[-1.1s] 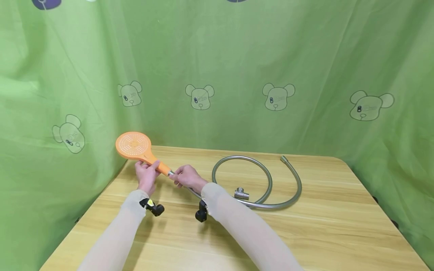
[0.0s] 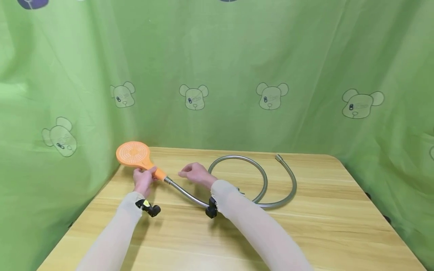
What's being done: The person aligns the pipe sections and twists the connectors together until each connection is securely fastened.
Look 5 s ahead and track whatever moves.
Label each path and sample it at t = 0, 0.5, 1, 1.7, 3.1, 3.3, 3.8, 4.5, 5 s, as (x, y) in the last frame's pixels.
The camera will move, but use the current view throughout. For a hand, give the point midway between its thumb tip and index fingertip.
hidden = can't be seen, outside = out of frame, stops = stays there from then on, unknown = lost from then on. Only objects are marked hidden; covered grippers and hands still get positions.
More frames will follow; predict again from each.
orange shower head: (138, 157) (140, 160) (142, 162) stops
flexible metal shower hose: (257, 200) (259, 198) (260, 194) (235, 203) (246, 205) stops
left hand: (163, 166) (167, 168) (169, 171) (169, 172) (164, 170) (167, 165) (187, 154) (213, 154) (230, 161)
right hand: (191, 172) (202, 170) (210, 168) (223, 167) (250, 164) (252, 164) (266, 159) (287, 157) (300, 162)

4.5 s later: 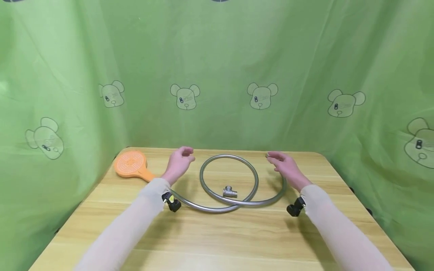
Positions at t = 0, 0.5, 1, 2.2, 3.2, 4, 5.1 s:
left hand: (205, 153) (222, 160) (235, 176) (240, 193) stops
right hand: (277, 155) (290, 160) (293, 163) (296, 164) (290, 165) stops

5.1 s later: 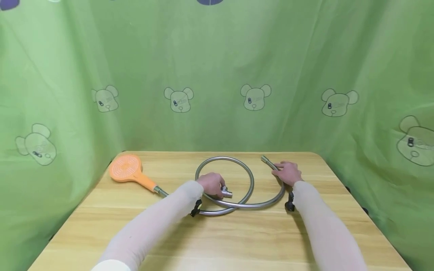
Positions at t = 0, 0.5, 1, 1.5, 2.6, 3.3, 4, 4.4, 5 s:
flexible metal shower hose: (237, 206) (237, 206) (237, 207) (236, 209) (234, 210) (233, 210) (231, 217) stops
chrome T-shaped valve connector: (226, 193) (226, 191) (226, 188) (225, 186) (220, 179) (217, 173) (217, 164) (220, 163) (222, 162)
left hand: (234, 194) (233, 193) (234, 189) (234, 187) (229, 180) (227, 175) (227, 167) (230, 165) (232, 163)
right hand: (283, 167) (284, 166) (283, 161) (285, 155) (280, 154) (264, 151) (253, 150) (250, 154) (244, 161)

